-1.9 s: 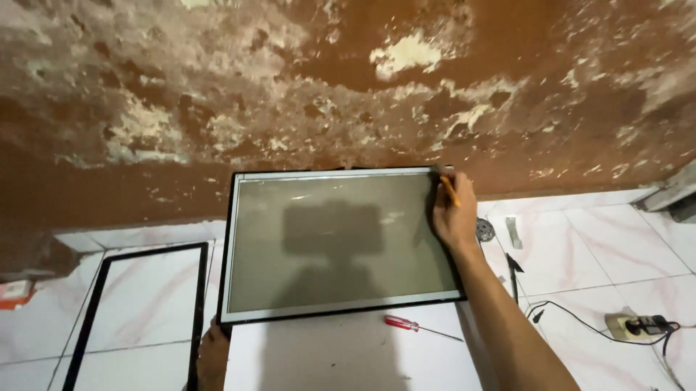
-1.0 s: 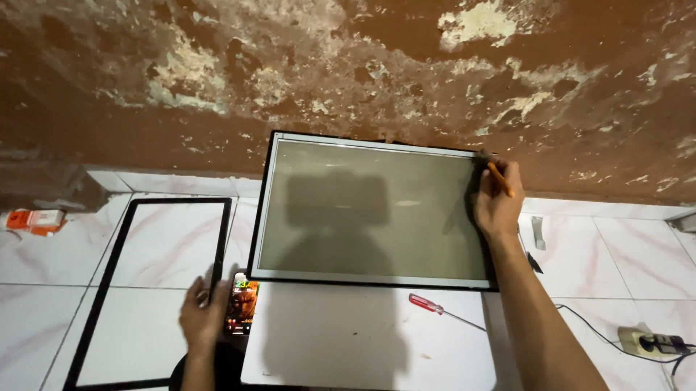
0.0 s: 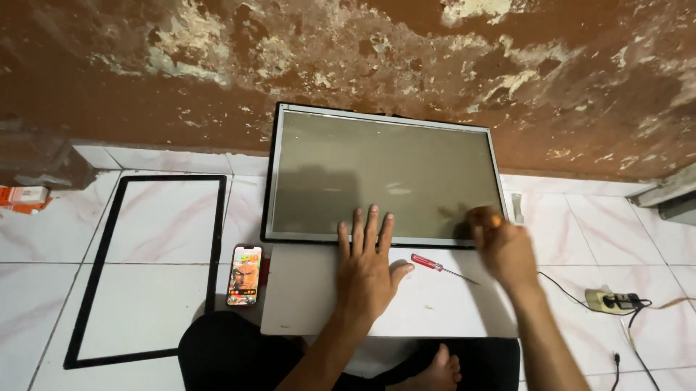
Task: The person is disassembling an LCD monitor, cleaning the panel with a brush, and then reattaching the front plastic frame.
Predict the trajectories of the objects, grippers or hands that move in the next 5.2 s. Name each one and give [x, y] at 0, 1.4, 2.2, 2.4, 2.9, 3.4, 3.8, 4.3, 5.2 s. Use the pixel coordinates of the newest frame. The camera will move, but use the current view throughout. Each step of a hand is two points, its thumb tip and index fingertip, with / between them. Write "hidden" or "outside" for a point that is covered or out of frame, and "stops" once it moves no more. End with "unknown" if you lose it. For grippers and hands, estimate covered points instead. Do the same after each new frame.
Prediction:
orange-handled paintbrush: [484, 223] [455, 132] [289, 167] [293, 243] [323, 123] [499, 138] [523, 187] [458, 246] [519, 284]
left hand: [414, 265]/[387, 216] [410, 268]/[396, 222] [401, 268]/[383, 224] [401, 269]/[385, 223] [392, 269]/[386, 223] [393, 266]/[386, 219] [392, 261]/[386, 217] [398, 261]/[381, 214] [390, 260]/[386, 220]
right hand: [480, 229]/[474, 218] [453, 142]/[456, 144] [302, 188]/[279, 174] [294, 240]/[284, 244] [328, 133]/[313, 119] [493, 145]/[488, 129] [514, 190]/[510, 183] [452, 247]/[453, 231] [515, 284]/[521, 274]

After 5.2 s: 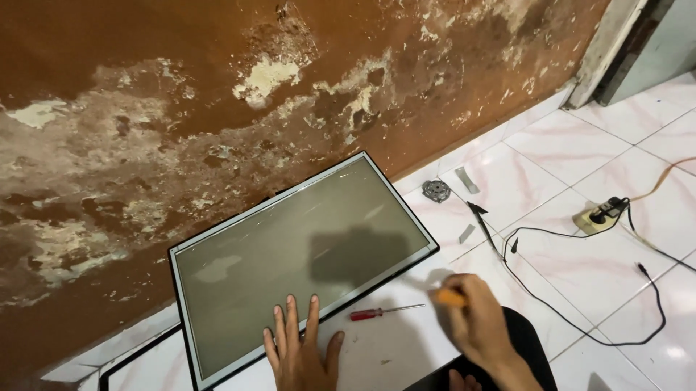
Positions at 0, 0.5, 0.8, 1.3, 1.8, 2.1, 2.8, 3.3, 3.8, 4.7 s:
orange-handled paintbrush: [451, 298] [431, 327] [423, 334] [418, 329] [436, 321] stops
LCD monitor: [291, 263] [291, 263] [291, 263] [298, 262] [297, 264] [296, 261] [283, 250] [317, 273] [327, 294] [300, 279]
left hand: [339, 336]/[313, 303] [341, 340]/[313, 305] [341, 344]/[311, 307] [200, 311]/[172, 318] [178, 304]/[189, 315] [170, 307]/[188, 315] [128, 338]/[141, 331] [158, 390]/[167, 359] [163, 387]/[171, 361] [132, 383]/[167, 369]
right hand: [446, 301]/[444, 289] [419, 342]/[426, 326] [412, 353]/[410, 327] [404, 353]/[404, 330] [388, 224]/[405, 209] [387, 205]/[397, 209] [415, 196]/[408, 195] [460, 217]/[435, 204] [449, 214]/[436, 199] [229, 323]/[214, 265]

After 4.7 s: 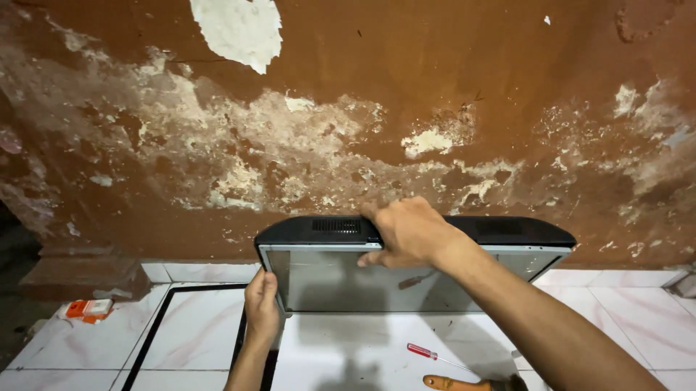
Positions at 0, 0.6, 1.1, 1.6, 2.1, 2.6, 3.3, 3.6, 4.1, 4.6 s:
LCD monitor: [402, 272] [403, 257] [383, 252] [404, 182] [352, 262] [346, 270] [355, 285] [348, 283] [364, 275] [373, 280]
left hand: [270, 274]/[284, 283] [315, 305]/[261, 302] [358, 304]/[359, 293] [334, 176]/[309, 142] [361, 190]/[358, 188] [362, 217]/[361, 218] [369, 224]/[368, 224] [352, 244]/[350, 222] [280, 299]/[266, 299] [273, 292]/[265, 293]
right hand: [367, 262]/[376, 223] [384, 250]/[397, 211] [401, 245]/[419, 201] [492, 184]/[507, 192] [444, 278]/[421, 285] [411, 323]/[402, 332] [425, 312]/[424, 328] [472, 290]/[475, 278] [477, 303]/[475, 287] [493, 324]/[485, 307]

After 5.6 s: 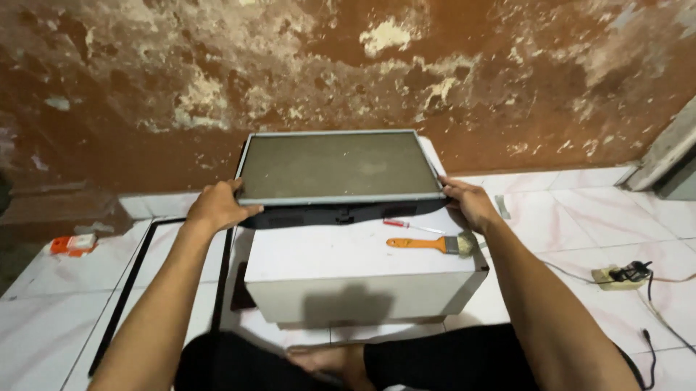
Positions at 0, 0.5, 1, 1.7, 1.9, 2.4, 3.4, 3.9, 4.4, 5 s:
LCD monitor: [339, 171] [338, 169] [334, 172] [335, 174] [334, 172] [332, 173] [331, 178] [319, 198] [345, 169] [343, 168]
left hand: [257, 212]/[238, 186] [256, 201]/[256, 204] [251, 208]/[267, 205] [238, 220]/[269, 206] [254, 236]/[268, 203] [243, 211]/[221, 201] [225, 224]/[221, 220] [164, 252]/[155, 247] [239, 205]/[237, 204] [240, 203]/[237, 199]

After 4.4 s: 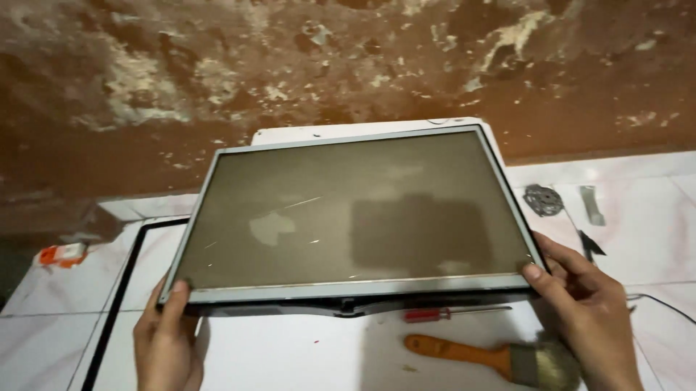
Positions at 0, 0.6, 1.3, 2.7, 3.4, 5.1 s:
LCD monitor: [350, 214] [346, 215] [348, 216] [357, 218] [366, 216] [370, 216]
left hand: [179, 291]/[187, 275] [176, 294]/[182, 273] [172, 293]/[166, 266] [231, 312]/[181, 260] [180, 288]/[175, 264] unknown
right hand: [532, 273]/[537, 248] [527, 274]/[536, 241] [537, 276]/[536, 244] [565, 283]/[551, 247] [558, 282]/[553, 261] [595, 290]/[606, 247]

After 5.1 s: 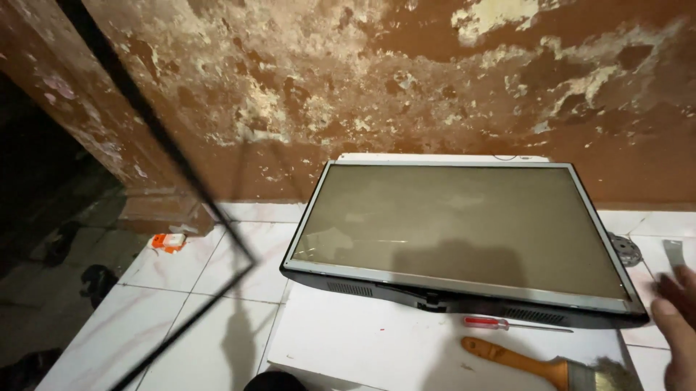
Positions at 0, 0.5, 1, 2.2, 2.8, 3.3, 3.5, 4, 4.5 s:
black plastic LG bezel frame: hidden [377, 158] [464, 224] [438, 218] [438, 210] [433, 211] stops
right hand: [664, 311]/[678, 272] [520, 339]/[488, 338] [688, 357]/[695, 309] [608, 271]/[626, 232] [605, 271]/[615, 236] [585, 273]/[614, 233] [579, 282]/[609, 236] [564, 291]/[612, 239] [574, 294]/[608, 244]

